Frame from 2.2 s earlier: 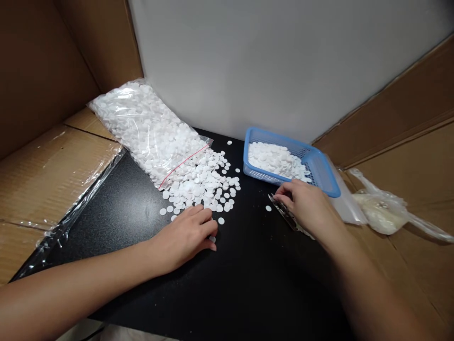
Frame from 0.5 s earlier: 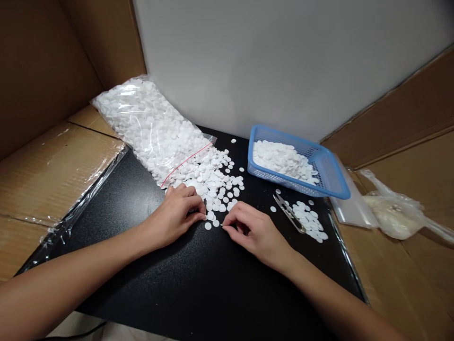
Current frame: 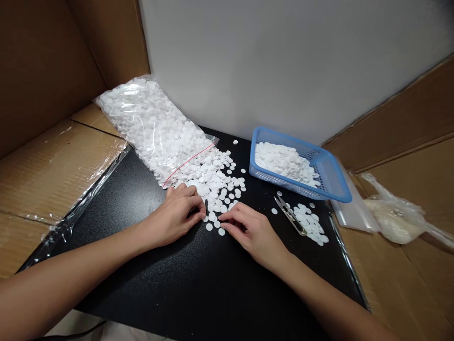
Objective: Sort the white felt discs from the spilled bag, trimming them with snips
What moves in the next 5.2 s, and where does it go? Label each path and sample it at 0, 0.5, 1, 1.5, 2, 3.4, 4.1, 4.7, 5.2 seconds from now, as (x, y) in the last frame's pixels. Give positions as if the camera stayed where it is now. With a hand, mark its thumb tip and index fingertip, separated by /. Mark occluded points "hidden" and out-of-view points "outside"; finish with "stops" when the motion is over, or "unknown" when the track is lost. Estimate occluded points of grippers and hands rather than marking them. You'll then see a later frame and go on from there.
left hand: (204, 212)/(203, 219) (205, 228)/(204, 231) (205, 210)/(208, 215) (213, 209)/(207, 214) (213, 217)/(207, 218) (199, 243)/(219, 249) (209, 212)/(205, 205) (209, 220)/(207, 222) (214, 207)/(210, 211)
right hand: (223, 223)/(217, 221) (219, 223)/(214, 219) (221, 219)/(229, 230) (227, 215)/(226, 220) (218, 217)/(220, 220) (225, 239)/(222, 247) (226, 212)/(225, 209) (226, 223)/(234, 229) (220, 219)/(221, 223)

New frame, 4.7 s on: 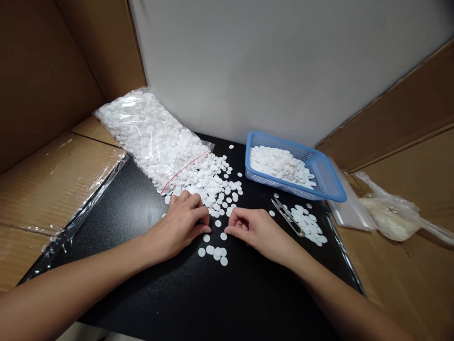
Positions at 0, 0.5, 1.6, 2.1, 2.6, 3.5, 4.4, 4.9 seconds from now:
left hand: (207, 226)/(205, 228) (212, 213)/(208, 216) (199, 213)/(202, 213) (207, 214)/(204, 221) (207, 236)/(201, 238) (203, 229)/(203, 231) (193, 211)/(192, 216) (196, 211)/(200, 212)
right hand: (224, 228)/(232, 234) (218, 224)/(220, 229) (217, 220)/(217, 221) (215, 217)/(221, 225) (214, 239)/(230, 243) (217, 217)/(216, 220) (218, 234)/(219, 241) (233, 205)/(228, 209)

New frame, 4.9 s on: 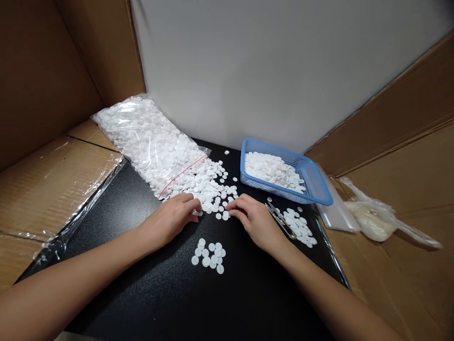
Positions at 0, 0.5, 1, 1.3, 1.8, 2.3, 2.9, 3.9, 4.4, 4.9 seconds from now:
left hand: (194, 215)/(199, 216) (199, 213)/(201, 218) (204, 222)/(215, 219) (197, 221)/(214, 219) (206, 221)/(208, 221) (212, 228)/(210, 234) (202, 222)/(197, 230) (218, 249)/(229, 239) (218, 241)/(225, 235) (219, 247)/(224, 243)
right hand: (231, 209)/(226, 213) (227, 216)/(228, 219) (231, 217)/(227, 219) (224, 220)/(226, 221) (226, 220)/(227, 223) (219, 240)/(220, 242) (235, 209)/(231, 213) (233, 207)/(234, 210) (230, 217)/(233, 220) (229, 214)/(230, 216)

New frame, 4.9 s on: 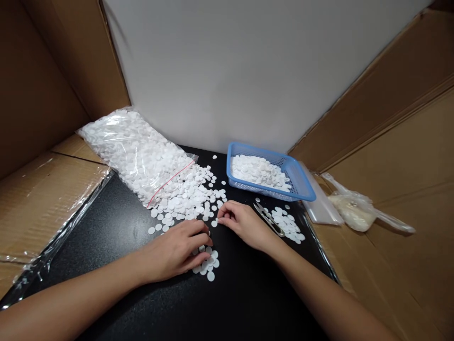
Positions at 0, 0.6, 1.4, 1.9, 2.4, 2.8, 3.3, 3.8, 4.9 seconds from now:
metal thread snips: (269, 220) (269, 220) (276, 206) (260, 214) (258, 217) (257, 219) (257, 220) (257, 220) (271, 209)
white felt disc: (214, 224) (218, 237) (251, 226) (247, 219) (247, 215) (249, 219) (251, 221) (251, 222) (256, 222)
left hand: (208, 253)/(213, 249) (226, 243)/(224, 235) (263, 225)/(255, 226) (257, 215)/(253, 218) (259, 213)/(252, 218) (261, 215)/(254, 221) (261, 217)/(256, 223) (261, 218)/(257, 224) (261, 222)/(260, 226)
right hand: (219, 219)/(220, 221) (223, 237)/(224, 239) (277, 208)/(272, 208) (267, 217)/(254, 201) (266, 224)/(254, 206) (265, 224)/(251, 208) (265, 225)/(249, 209) (267, 225)/(250, 211) (275, 214)/(265, 199)

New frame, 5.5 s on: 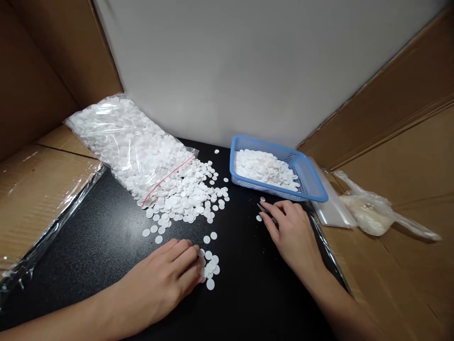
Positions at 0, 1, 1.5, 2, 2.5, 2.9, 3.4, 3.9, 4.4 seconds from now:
metal thread snips: (264, 210) (279, 222) (272, 213) (280, 204) (263, 216) (258, 224) (258, 226) (258, 228) (270, 207)
white felt disc: hidden hidden (242, 215) (247, 217) (250, 216) (252, 223) (253, 224) (254, 227) hidden
left hand: (200, 271)/(203, 268) (203, 224)/(214, 219) (250, 213)/(246, 206) (257, 221)/(250, 208) (254, 215)/(251, 209) (256, 226)/(257, 214) (257, 228)/(259, 213) (258, 230)/(262, 218) (252, 218)/(252, 220)
right hand: (262, 213)/(258, 203) (213, 219)/(216, 221) (276, 208)/(275, 210) (282, 207)/(271, 200) (269, 222)/(257, 203) (265, 228)/(250, 213) (266, 229)/(250, 215) (267, 231)/(250, 216) (272, 206)/(266, 198)

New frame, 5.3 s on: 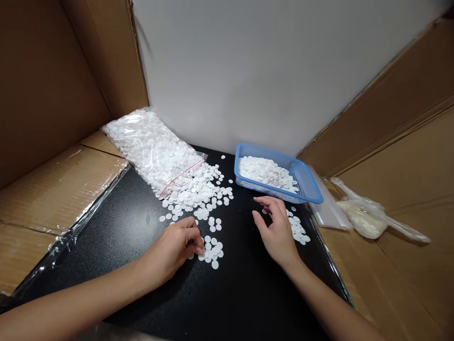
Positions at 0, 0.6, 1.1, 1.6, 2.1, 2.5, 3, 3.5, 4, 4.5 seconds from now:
metal thread snips: (269, 214) (269, 214) (269, 214) (269, 214) (269, 214) (269, 214) (269, 214) (269, 214) (271, 208) (301, 193)
white felt disc: hidden hidden hidden hidden hidden (216, 219) (216, 219) (216, 217) (221, 220) (272, 207)
right hand: (254, 209)/(251, 201) (216, 217)/(215, 218) (214, 233)/(214, 240) (220, 227)/(222, 228) (221, 219)/(217, 222) (222, 209)/(214, 218) (223, 209)/(220, 215) (222, 215)/(219, 214) (271, 210)/(273, 209) (302, 199)/(287, 186)

